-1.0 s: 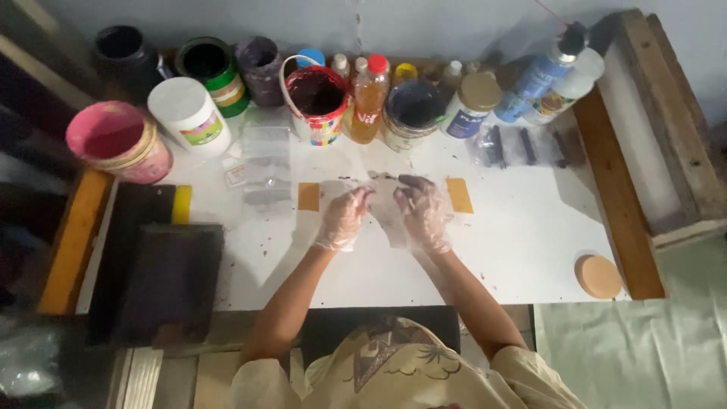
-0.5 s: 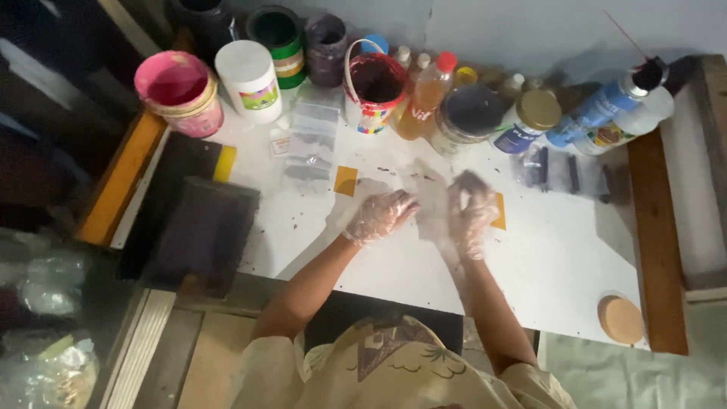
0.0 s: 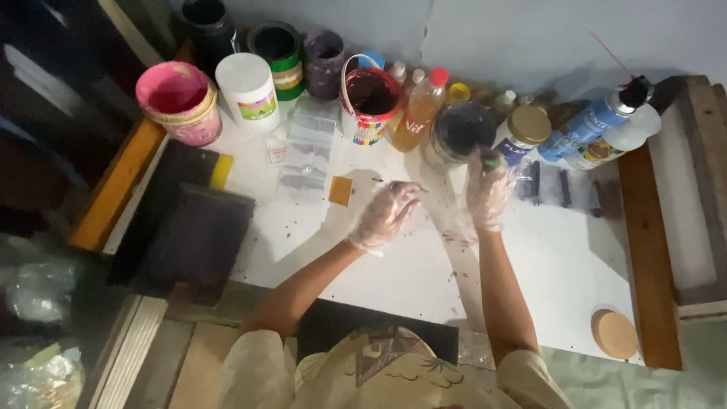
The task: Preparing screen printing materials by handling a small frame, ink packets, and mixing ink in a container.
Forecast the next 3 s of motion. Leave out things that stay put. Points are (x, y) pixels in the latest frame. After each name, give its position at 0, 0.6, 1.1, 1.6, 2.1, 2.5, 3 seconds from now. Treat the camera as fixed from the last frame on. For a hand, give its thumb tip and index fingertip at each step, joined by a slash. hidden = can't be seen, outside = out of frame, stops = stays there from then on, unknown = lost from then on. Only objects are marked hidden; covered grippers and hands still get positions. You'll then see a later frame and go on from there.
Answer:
round tub of dark ink: (463, 133) (458, 146) (453, 147) (459, 156) (452, 158) stops
ink spatula with green-tipped handle: (487, 159) (472, 183) (482, 178) (490, 180) (482, 181) (505, 180) (492, 181)
left hand: (421, 200)/(421, 185) (430, 159)/(426, 154) (423, 161)/(427, 157) (429, 164)/(427, 154) (419, 161)/(421, 150) (422, 162)/(424, 153) (423, 164)/(427, 155)
right hand: (471, 153)/(487, 151) (466, 175)/(465, 173) (475, 178)/(485, 172) (489, 172)/(485, 170) (474, 170)/(470, 179) (491, 171)/(485, 176) (487, 170)/(490, 175)

